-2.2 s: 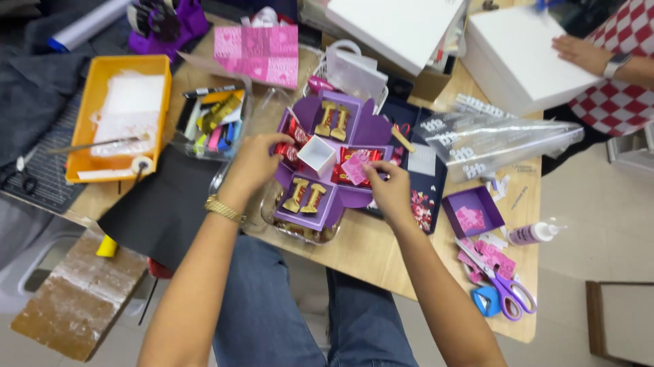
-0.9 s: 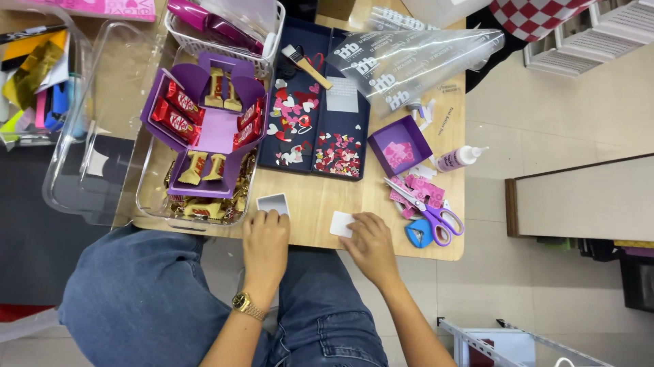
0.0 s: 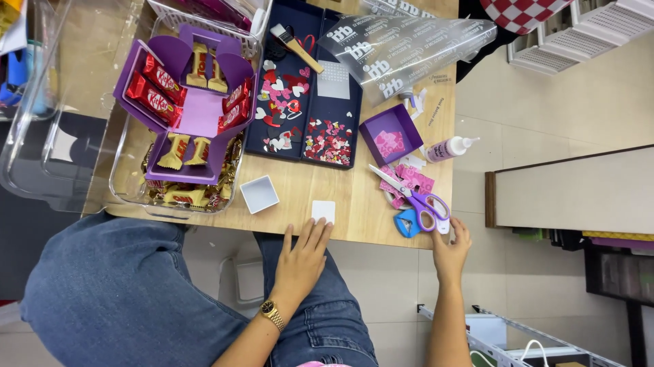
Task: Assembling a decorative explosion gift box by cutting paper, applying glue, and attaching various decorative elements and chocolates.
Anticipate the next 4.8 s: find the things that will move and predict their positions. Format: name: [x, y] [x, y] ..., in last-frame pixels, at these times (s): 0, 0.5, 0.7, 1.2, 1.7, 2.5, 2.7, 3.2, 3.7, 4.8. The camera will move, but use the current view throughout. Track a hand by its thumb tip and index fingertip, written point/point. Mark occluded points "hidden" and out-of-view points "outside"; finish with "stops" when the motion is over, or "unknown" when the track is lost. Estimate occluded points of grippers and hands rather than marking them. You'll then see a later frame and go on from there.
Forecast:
pink and white glue tape runner: [441, 217] [484, 247] [465, 272] [385, 321] [376, 333] [372, 339] [347, 320] [327, 315] [331, 327] [321, 316]
left hand: [322, 256]/[330, 225] [315, 254]/[321, 221] [335, 258]/[333, 222] [367, 336]/[364, 317] [351, 333]/[359, 348] [359, 352]/[346, 345] [354, 344]/[330, 309] [342, 313]/[295, 250] [325, 315]/[296, 247] [333, 331]/[301, 246]
right hand: [432, 229]/[448, 218] [502, 261]/[476, 246] [488, 285]/[449, 264] [429, 317]/[382, 311] [418, 328]/[376, 322] [411, 322]/[371, 327] [384, 287]/[363, 331] [362, 285]/[346, 363] [371, 304]/outside [368, 297]/outside

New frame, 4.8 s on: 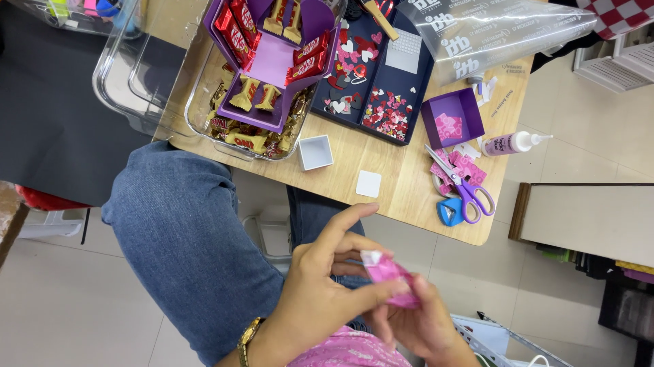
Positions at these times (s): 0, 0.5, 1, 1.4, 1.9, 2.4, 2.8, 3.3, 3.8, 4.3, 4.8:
pink and white glue tape runner: [389, 278] [409, 218] [384, 172] [378, 174] [394, 176] [413, 176] [387, 184] [388, 185] [419, 178] [407, 191] [418, 190]
left hand: [403, 294]/[376, 207] [386, 230]/[376, 197] [368, 226]/[369, 194] [367, 223]/[369, 194] [366, 224]/[370, 194] [364, 222]/[369, 194] [363, 222]/[364, 195] [361, 219]/[363, 198] [359, 218]/[363, 197] [359, 217]/[364, 197] [353, 220]/[362, 196]
right hand: [422, 273]/[384, 335] [414, 207]/[415, 209] [374, 167]/[395, 163] [367, 168]/[390, 164] [380, 170]/[401, 167] [409, 168]/[426, 170] [375, 178]/[397, 175] [373, 179]/[395, 176] [413, 172]/[433, 170] [405, 184]/[424, 185] [421, 183]/[435, 187]

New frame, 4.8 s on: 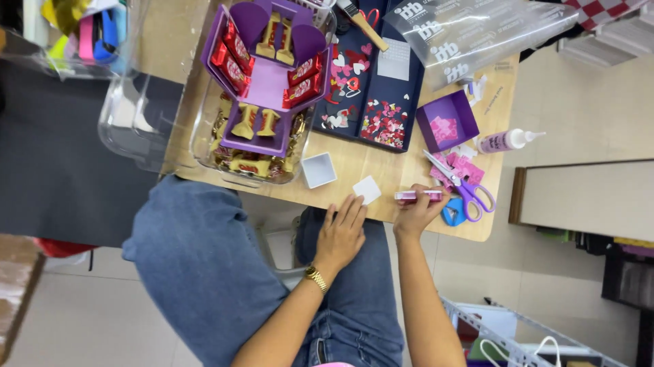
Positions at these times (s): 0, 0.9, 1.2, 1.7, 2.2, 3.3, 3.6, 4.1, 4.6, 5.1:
pink LOVE paper square with white back: [367, 190] [370, 197] [368, 201] [368, 201] [368, 201] [362, 202] [362, 201] [369, 204] stops
pink and white glue tape runner: [419, 196] [404, 199] [387, 204] [386, 207] [390, 207] [432, 190] [428, 191] [419, 194] [388, 206] [384, 207]
right hand: [422, 190]/[435, 192] [387, 193]/[412, 188] [372, 201]/[394, 193] [370, 202]/[392, 194] [376, 201]/[399, 195] [433, 182]/[440, 181] [428, 184]/[439, 181] [411, 187]/[431, 184] [377, 197]/[398, 197] [374, 199]/[394, 198]

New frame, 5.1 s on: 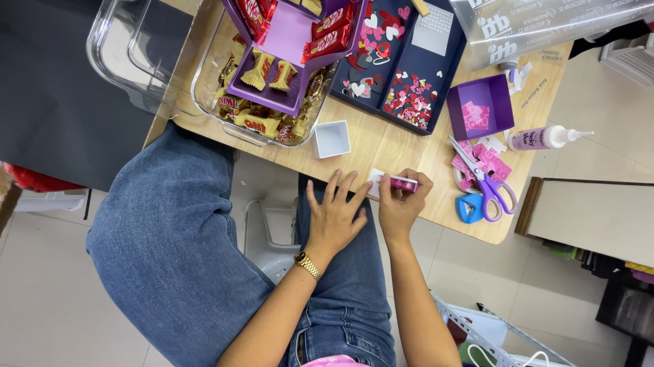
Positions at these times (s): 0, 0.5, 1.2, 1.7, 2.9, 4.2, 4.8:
small white open cube box: [332, 140] [332, 140] [332, 140] [332, 140] [340, 137] [396, 217] [397, 221]
pink LOVE paper square with white back: [379, 182] [379, 182] [391, 197] [403, 215] [418, 196] [400, 229] [402, 231]
pink and white glue tape runner: [398, 182] [438, 189] [445, 164] stops
left hand: [362, 210]/[371, 183] [364, 210]/[371, 184] [379, 206]/[382, 201] [389, 222]/[395, 216] [348, 158]/[350, 118] [384, 222]/[396, 218] [385, 227]/[397, 220]
right hand: [386, 174]/[409, 176] [434, 180]/[456, 186] [414, 206]/[418, 196] [422, 217]/[427, 213] [428, 214]/[424, 216] [418, 243]/[418, 249] [416, 245]/[418, 250]

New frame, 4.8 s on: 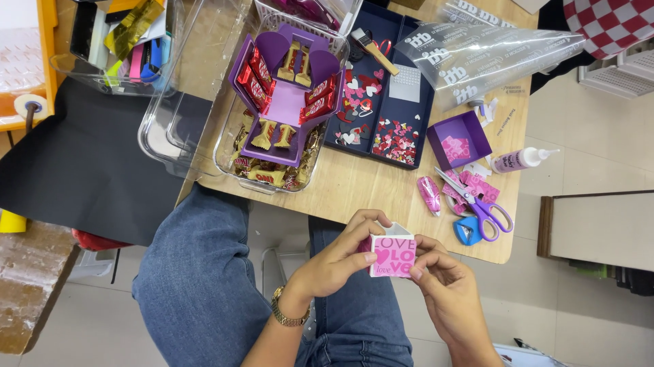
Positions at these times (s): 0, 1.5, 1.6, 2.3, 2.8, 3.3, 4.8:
small white open cube box: [388, 248] [387, 246] [387, 245] [387, 244] [389, 235] [387, 236] [386, 229]
pink LOVE paper square with white back: [394, 257] [391, 255] [390, 254] [390, 253] [388, 243] [386, 243] [389, 236]
left hand: [376, 254]/[387, 246] [381, 254]/[385, 251] [382, 254]/[384, 250] [383, 254]/[380, 251] [379, 245]/[378, 240] [374, 246]/[376, 243] [381, 243]/[382, 234]
right hand: [411, 269]/[413, 273] [406, 265]/[411, 270] [405, 264]/[411, 270] [405, 261]/[410, 267] [396, 261]/[407, 227] [397, 249]/[400, 228] [394, 267]/[395, 214]

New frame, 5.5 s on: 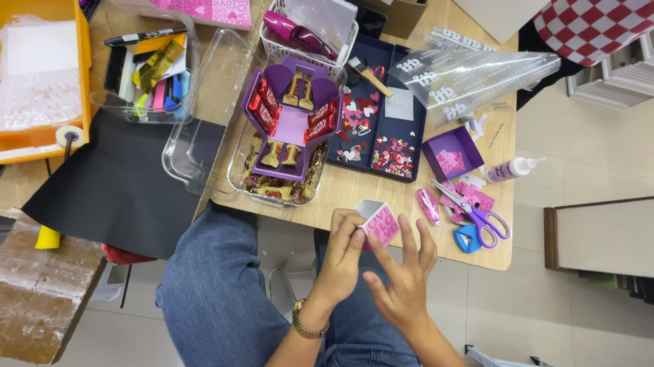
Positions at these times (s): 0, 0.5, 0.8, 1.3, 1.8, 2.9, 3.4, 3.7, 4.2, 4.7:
small white open cube box: [376, 222] [380, 230] [379, 228] [382, 246] [389, 258] [366, 215] [364, 212] [365, 210] [349, 211] [348, 209]
pink LOVE paper square with white back: [381, 225] [385, 235] [385, 231] [403, 250] [400, 237] hidden hidden hidden hidden hidden
left hand: [363, 230]/[373, 236] [364, 232]/[373, 240] [366, 230]/[375, 229] [391, 265]/[373, 211] [392, 274]/[398, 240] [370, 230]/[358, 195] [373, 227]/[346, 190] [360, 215]/[353, 194] [356, 220]/[341, 194] [358, 220]/[338, 194]
right hand: [369, 270]/[371, 233] [385, 260]/[386, 225] [374, 264]/[383, 229] [394, 276]/[420, 230] [399, 282]/[407, 245] [476, 212]/[486, 202] [436, 169]/[447, 158] [445, 161]/[450, 143] [462, 156]/[457, 157] [461, 161]/[456, 159]

